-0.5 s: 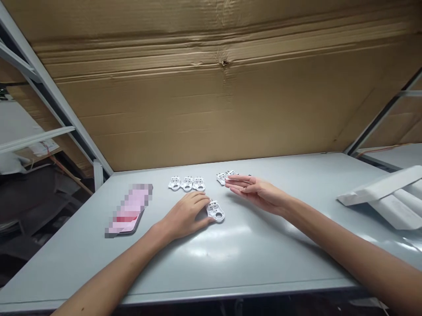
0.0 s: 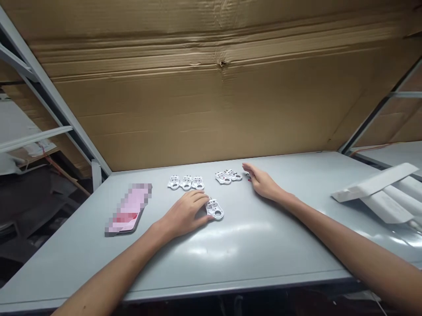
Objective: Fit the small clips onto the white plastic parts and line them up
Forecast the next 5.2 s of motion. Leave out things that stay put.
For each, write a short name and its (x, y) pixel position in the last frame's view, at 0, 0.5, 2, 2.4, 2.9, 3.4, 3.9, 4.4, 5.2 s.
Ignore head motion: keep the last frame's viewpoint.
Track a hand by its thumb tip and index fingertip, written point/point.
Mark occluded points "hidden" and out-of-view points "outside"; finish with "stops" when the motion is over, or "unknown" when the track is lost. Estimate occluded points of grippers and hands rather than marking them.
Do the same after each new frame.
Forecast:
white plastic part: (215, 209) (212, 204) (206, 182) stops
white plastic part: (224, 178) (224, 178) (224, 178) (222, 177) (224, 187) (227, 192) (215, 203) (215, 206) (217, 207)
small red clip: hidden hidden hidden hidden hidden hidden hidden (216, 202) (225, 193)
left hand: (214, 218)/(213, 206) (209, 212)/(206, 190) (206, 206)/(204, 188) (206, 206)/(204, 189) (205, 207)/(205, 193) (205, 208)/(206, 195) (212, 214)/(214, 199) stops
right hand: (247, 176)/(240, 165) (227, 208)/(215, 201) (212, 204)/(204, 189) (227, 201)/(220, 183) (228, 195)/(219, 183) (229, 200)/(221, 186) (220, 212)/(213, 205) (221, 215)/(213, 208) (227, 188)/(222, 191)

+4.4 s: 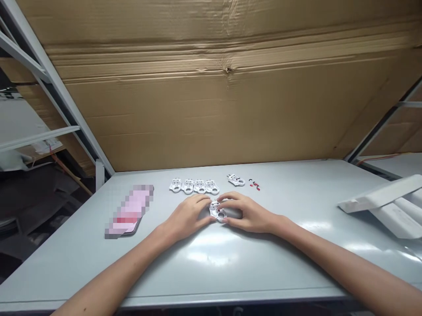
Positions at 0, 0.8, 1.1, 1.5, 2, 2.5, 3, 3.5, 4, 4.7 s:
white plastic part: (218, 212) (220, 212) (219, 212) (219, 212) (218, 212) (218, 212) (218, 212) (218, 211) (226, 188) (222, 184)
small red clip: (219, 207) (228, 198) (235, 197) (242, 194) (250, 191) (257, 188) (259, 191) stops
left hand: (216, 218)/(216, 205) (216, 219)/(217, 204) (215, 219)/(216, 204) (214, 219)/(216, 205) (214, 218)/(216, 205) (214, 219)/(216, 206) (214, 218)/(215, 208) (214, 218)/(213, 198) (215, 219)/(216, 195) (215, 218)/(214, 193)
right hand: (223, 221)/(215, 213) (231, 194)/(225, 195) (237, 191)/(229, 183) (236, 190)/(228, 184) (234, 190)/(226, 188) (255, 180)/(252, 185) (254, 178)/(248, 181) (225, 223)/(215, 218) (234, 195)/(222, 192) (225, 208)/(219, 195)

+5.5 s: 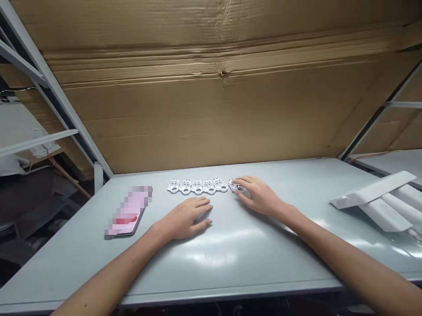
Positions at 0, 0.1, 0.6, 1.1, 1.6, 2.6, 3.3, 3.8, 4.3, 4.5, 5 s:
white plastic part: (235, 185) (235, 185) (223, 200) (218, 210) (216, 211) (215, 213) (214, 214) (214, 214) (213, 215) (214, 215) (222, 202)
small red clip: hidden hidden hidden (219, 206) (223, 198) (232, 189) (233, 193) (232, 186) (251, 184) stops
right hand: (236, 191)/(230, 185) (237, 191)/(229, 182) (225, 211)/(216, 192) (223, 210)/(218, 211) (228, 198)/(220, 201) (235, 187)/(229, 186) (233, 189)/(230, 192) (235, 184)/(231, 186) (252, 183)/(250, 185) (236, 198)/(229, 187) (229, 207)/(222, 198)

